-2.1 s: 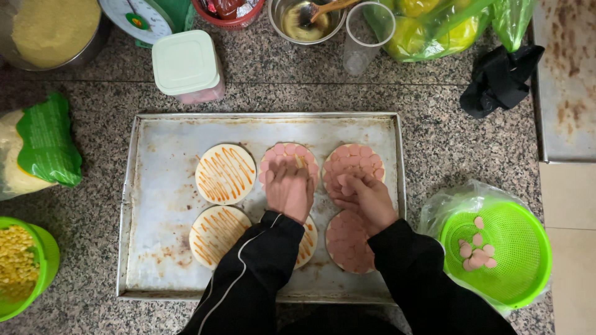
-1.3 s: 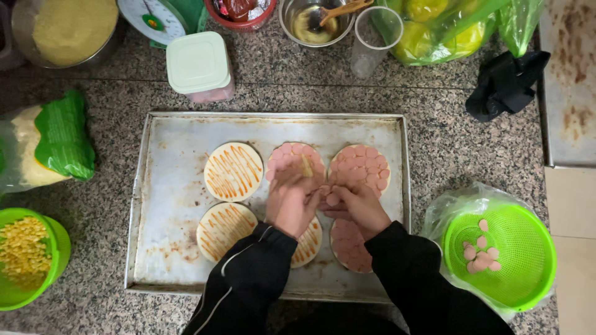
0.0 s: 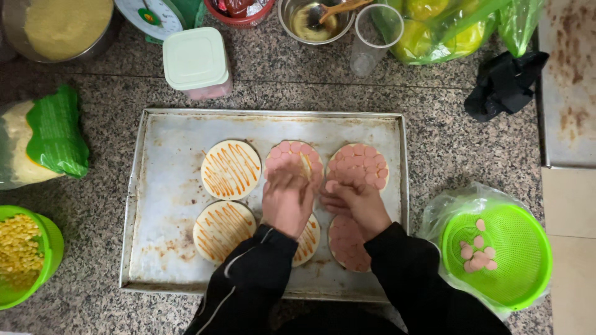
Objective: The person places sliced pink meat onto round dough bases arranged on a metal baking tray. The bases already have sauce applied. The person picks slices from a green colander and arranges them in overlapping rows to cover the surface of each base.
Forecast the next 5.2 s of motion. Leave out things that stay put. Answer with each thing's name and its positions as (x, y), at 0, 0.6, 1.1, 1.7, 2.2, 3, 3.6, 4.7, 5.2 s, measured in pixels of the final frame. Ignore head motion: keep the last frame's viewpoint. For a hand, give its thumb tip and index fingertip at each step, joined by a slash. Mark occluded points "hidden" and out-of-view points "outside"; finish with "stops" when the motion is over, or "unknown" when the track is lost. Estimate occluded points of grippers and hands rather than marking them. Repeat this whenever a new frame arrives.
handful of pink meat slices: (478, 256) (478, 256) (478, 256) (478, 256) (478, 256) (478, 256) hidden (523, 253) (526, 261)
small stack of pink meat slices: (331, 187) (326, 201) hidden hidden hidden hidden hidden hidden hidden
left hand: (312, 187)/(305, 184) (296, 190)/(300, 181) (304, 190)/(298, 175) (306, 199)/(291, 208) (440, 259)/(420, 236) (471, 248)/(472, 230) (475, 244)/(475, 241) (482, 258)/(476, 255) (532, 253)/(536, 249)
right hand: (331, 184)/(331, 182) (331, 190)/(324, 189) (319, 204)/(310, 190) (362, 206)/(353, 196) (515, 252)/(517, 240) (479, 259)/(484, 227) (480, 271)/(486, 235) (522, 245)/(508, 238) (528, 255)/(507, 242)

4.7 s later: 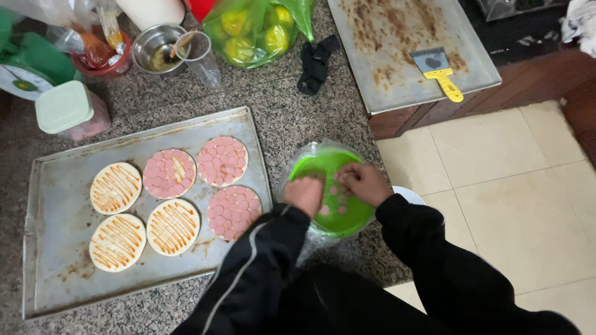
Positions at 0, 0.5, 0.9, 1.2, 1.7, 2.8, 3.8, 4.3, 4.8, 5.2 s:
handful of pink meat slices: (343, 181) (332, 183) (356, 180) (357, 181) (348, 184) (366, 180) stops
left hand: (319, 196)/(318, 196) (327, 173)/(333, 171) (323, 203)/(322, 206) (325, 209)/(324, 208) (351, 186)/(350, 183) (345, 208)/(343, 199) (342, 200)/(342, 199) (342, 184)/(340, 184) (351, 183)/(351, 186) (340, 211)/(340, 215)
right hand: (343, 175)/(338, 175) (331, 177)/(329, 176) (357, 174)/(354, 171) (359, 174)/(355, 172) (352, 176)/(345, 177) (369, 173)/(365, 170) (369, 174)/(365, 171) (372, 174)/(366, 173) (363, 176)/(360, 175) (368, 178)/(362, 174)

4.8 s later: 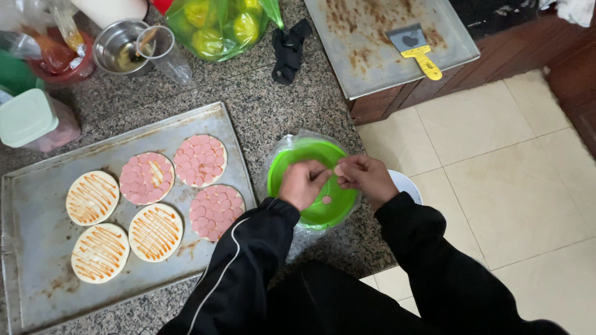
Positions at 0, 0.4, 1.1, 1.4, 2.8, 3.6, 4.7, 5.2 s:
handful of pink meat slices: (340, 170) (344, 170) (344, 171) (336, 172) (340, 168) (329, 165) (340, 165) (340, 165)
round pink meat slice: (327, 200) (328, 193) (330, 180) (331, 172) hidden hidden hidden hidden
left hand: (328, 173)/(329, 176) (321, 202)/(322, 206) (324, 199)/(326, 191) (332, 175)/(333, 168) (314, 166)/(311, 167) (326, 163)/(327, 159) (313, 183)/(315, 177) (310, 181)/(311, 182)
right hand: (342, 165)/(339, 163) (346, 166)/(341, 163) (346, 165)/(340, 163) (341, 165)/(336, 165) (343, 159)/(339, 159) (332, 162)/(327, 159) (341, 159)/(338, 158) (340, 159)/(337, 159)

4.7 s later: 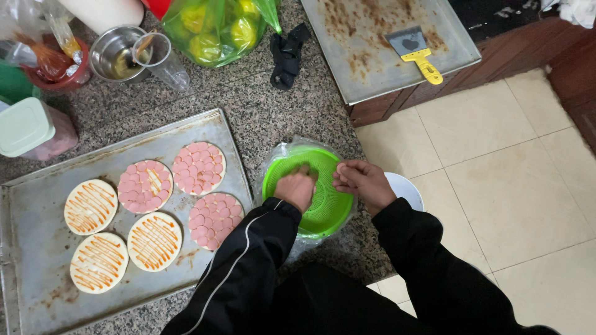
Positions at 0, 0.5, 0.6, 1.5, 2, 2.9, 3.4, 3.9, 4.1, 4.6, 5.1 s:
handful of pink meat slices: (339, 174) (339, 174) (337, 174) (329, 177) (332, 177) (329, 178) (275, 199) (199, 214) (171, 219) (162, 222) (165, 187)
left hand: (312, 191)/(314, 184) (309, 190)/(310, 191) (310, 187)/(312, 189) (303, 186)/(295, 184) (301, 201)/(297, 202) (312, 192)/(310, 183) (264, 199)/(268, 192) (173, 216)/(180, 215) (133, 221)/(138, 217) (133, 227)/(133, 225) (114, 176)/(122, 171)
right hand: (340, 168)/(337, 167) (339, 168)/(336, 167) (337, 167)/(335, 168) (328, 176)/(330, 172) (333, 175)/(333, 173) (331, 175)/(331, 172) (278, 195)/(273, 191) (198, 216)/(198, 210) (166, 216)/(170, 213) (155, 227)/(161, 221) (160, 182)/(166, 184)

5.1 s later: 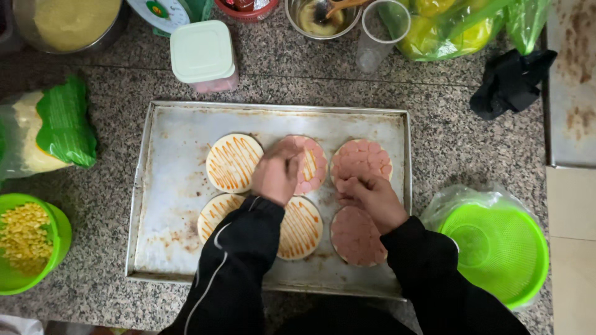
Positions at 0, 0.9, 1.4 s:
handful of pink meat slices: (344, 186) (336, 176) (328, 182)
left hand: (298, 153)/(302, 149) (307, 145)/(301, 147) (319, 177)/(321, 171)
right hand: (343, 180)/(342, 182) (340, 171)/(335, 168) (327, 180)/(323, 167)

